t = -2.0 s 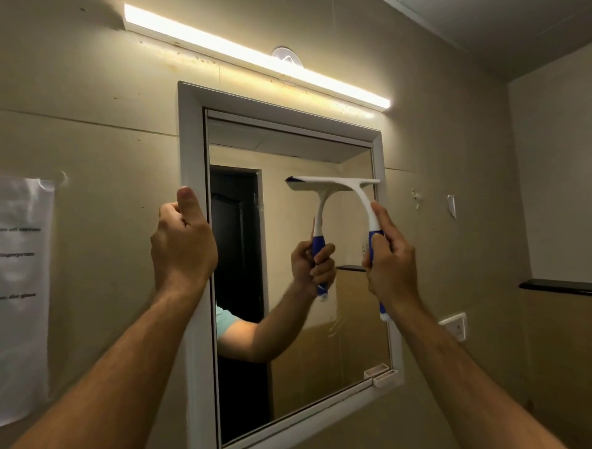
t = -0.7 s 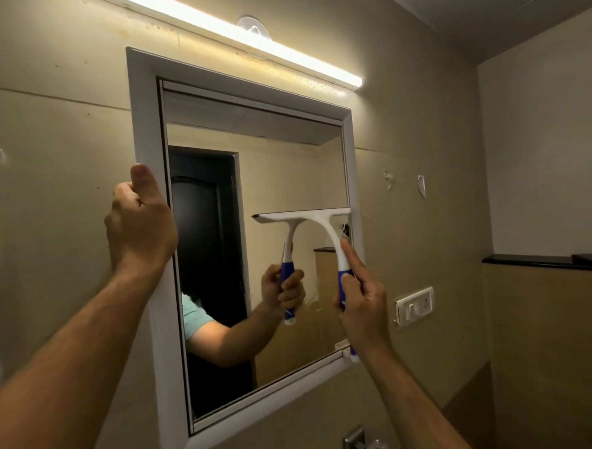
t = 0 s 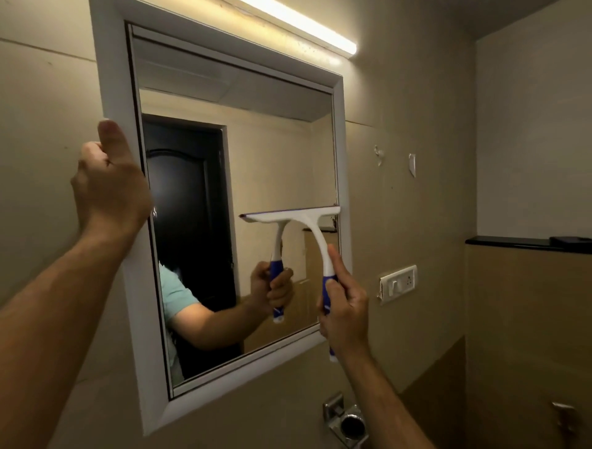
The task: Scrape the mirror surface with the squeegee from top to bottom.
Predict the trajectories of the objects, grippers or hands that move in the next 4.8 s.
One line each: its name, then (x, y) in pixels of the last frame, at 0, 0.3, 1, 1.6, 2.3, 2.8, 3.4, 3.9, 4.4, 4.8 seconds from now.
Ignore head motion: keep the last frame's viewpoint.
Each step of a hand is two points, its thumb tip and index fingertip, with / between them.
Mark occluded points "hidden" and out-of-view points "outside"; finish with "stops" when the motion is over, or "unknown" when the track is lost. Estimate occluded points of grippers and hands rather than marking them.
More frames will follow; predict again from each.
white squeegee with blue handle: (327, 266) (335, 318) (340, 348) (312, 341) (280, 340) (254, 348) (250, 327) (237, 229) (234, 132) (241, 243)
left hand: (93, 115)/(120, 151) (108, 161)/(125, 186) (112, 203)/(137, 233) (106, 205)/(131, 226) (111, 206)/(136, 229) (100, 210)/(117, 202) (99, 206)/(122, 226) stops
right hand: (329, 277)/(327, 247) (338, 331)/(335, 301) (342, 362)/(337, 330) (315, 352)/(315, 318) (283, 356)/(282, 312) (257, 383)/(260, 349) (252, 361)/(254, 333) (239, 250)/(243, 230) (240, 153)/(239, 135) (242, 270)/(242, 247)

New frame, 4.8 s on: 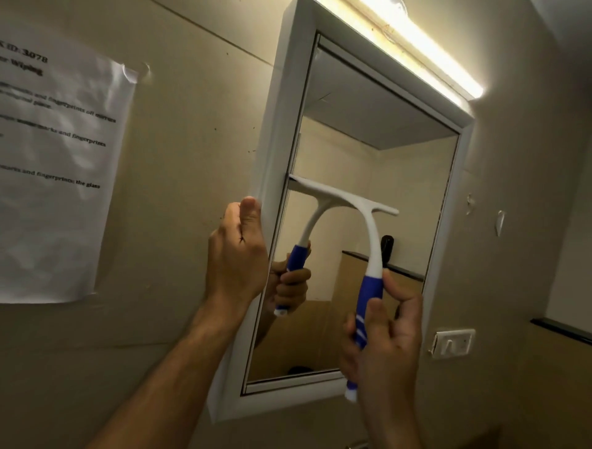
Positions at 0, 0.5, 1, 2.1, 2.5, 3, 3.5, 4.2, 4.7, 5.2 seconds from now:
white squeegee with blue handle: (375, 267) (366, 291) (369, 294) (369, 385) (352, 408) (353, 397) (396, 326) (463, 168) (461, 180) (454, 281)
left hand: (255, 195)/(266, 217) (253, 196)/(264, 218) (253, 197)/(264, 220) (249, 202)/(266, 203) (246, 201)/(255, 207) (244, 202)/(255, 214) (270, 145)/(267, 163) (284, 102)/(275, 142) (284, 107)/(276, 144) (286, 107)/(278, 142)
right hand: (373, 296)/(373, 271) (363, 322)/(365, 292) (367, 303)/(374, 261) (361, 399)/(365, 353) (342, 426)/(347, 378) (347, 416)/(353, 371) (392, 335)/(404, 296) (455, 170)/(480, 138) (449, 181)/(474, 151) (438, 289)/(456, 252)

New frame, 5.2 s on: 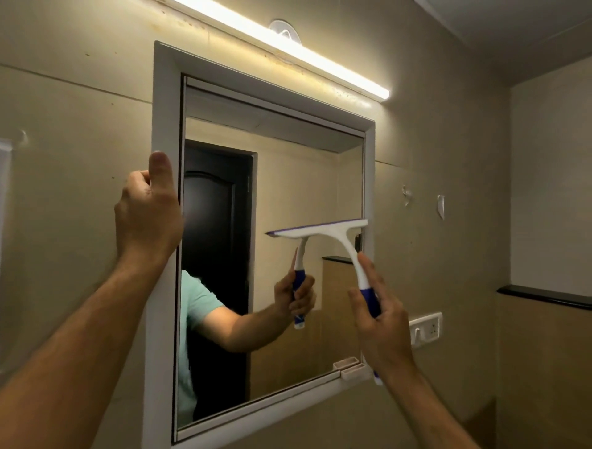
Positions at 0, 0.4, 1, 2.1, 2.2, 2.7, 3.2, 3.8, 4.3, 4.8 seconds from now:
white squeegee with blue handle: (364, 280) (358, 338) (354, 393) (357, 421) (361, 444) (348, 437) (294, 428) (278, 434) (282, 418) (275, 374)
left hand: (153, 151)/(167, 182) (149, 153)/(162, 176) (146, 251)/(160, 274) (141, 255)/(162, 267) (139, 257)/(162, 266) (141, 257)/(164, 270) (136, 264)/(134, 251) (143, 262)/(154, 249) (147, 256)/(161, 272) (142, 250)/(153, 245)
right hand: (350, 292)/(363, 252) (344, 348)/(356, 309) (357, 404)/(352, 370) (363, 431)/(356, 394) outside/(357, 417) (352, 447)/(347, 409) (295, 445)/(295, 395) outside/(280, 408) (282, 443)/(286, 395) (279, 390)/(280, 352)

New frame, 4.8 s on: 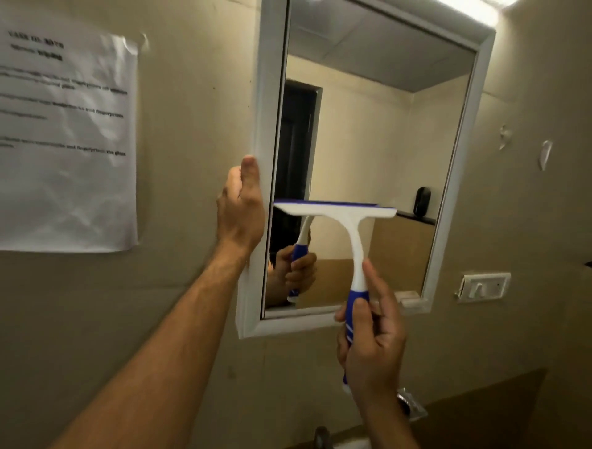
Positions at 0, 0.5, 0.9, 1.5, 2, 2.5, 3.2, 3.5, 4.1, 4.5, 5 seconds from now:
white squeegee with blue handle: (358, 280) (380, 96) (372, 142) (363, 215) (360, 244) (359, 263) (351, 314) (353, 344) (350, 354) (349, 347) (361, 309)
left hand: (248, 158)/(250, 159) (251, 50)/(257, 65) (251, 50)/(252, 61) (246, 52)/(249, 68) (248, 58)/(253, 73) (248, 61)/(249, 78) (253, 140)/(268, 181) (251, 141)/(267, 184) (250, 143)/(260, 190) (251, 144)/(263, 190) (251, 144)/(265, 188)
right hand: (361, 293)/(364, 262) (381, 111)/(389, 72) (370, 158)/(378, 120) (359, 234)/(367, 199) (353, 261)/(360, 231) (356, 284)/(363, 251) (352, 333)/(354, 303) (351, 362)/(357, 330) (351, 381)/(352, 339) (349, 369)/(352, 336) (359, 332)/(367, 299)

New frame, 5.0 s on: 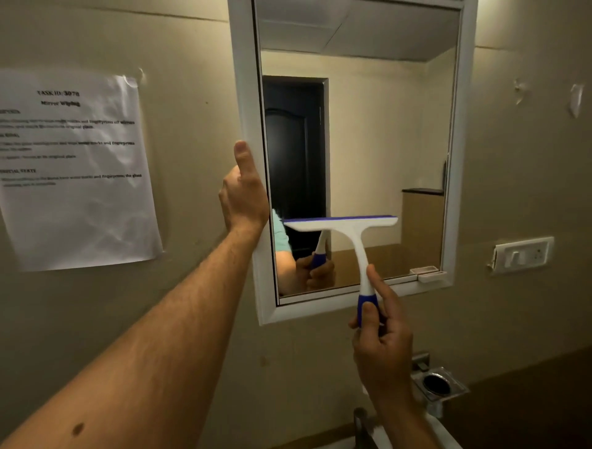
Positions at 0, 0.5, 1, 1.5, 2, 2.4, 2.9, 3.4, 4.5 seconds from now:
white squeegee with blue handle: (365, 284) (361, 313) (362, 358) (373, 351) (427, 277) (442, 282) (442, 91) (440, 202) (217, 387)
left hand: (239, 144)/(261, 182) (239, 145)/(262, 185) (239, 145)/(266, 183) (236, 145)/(264, 181) (237, 144)/(260, 180) (235, 140)/(261, 170) (226, 81)/(251, 110) (227, 91)/(248, 115) (93, 396)/(86, 351)
right hand: (367, 307)/(369, 273) (361, 335)/(365, 302) (360, 378)/(362, 343) (372, 370)/(373, 337) (432, 292)/(430, 263) (447, 293)/(442, 265) (451, 101)/(449, 72) (446, 216)/(445, 187) (199, 421)/(219, 360)

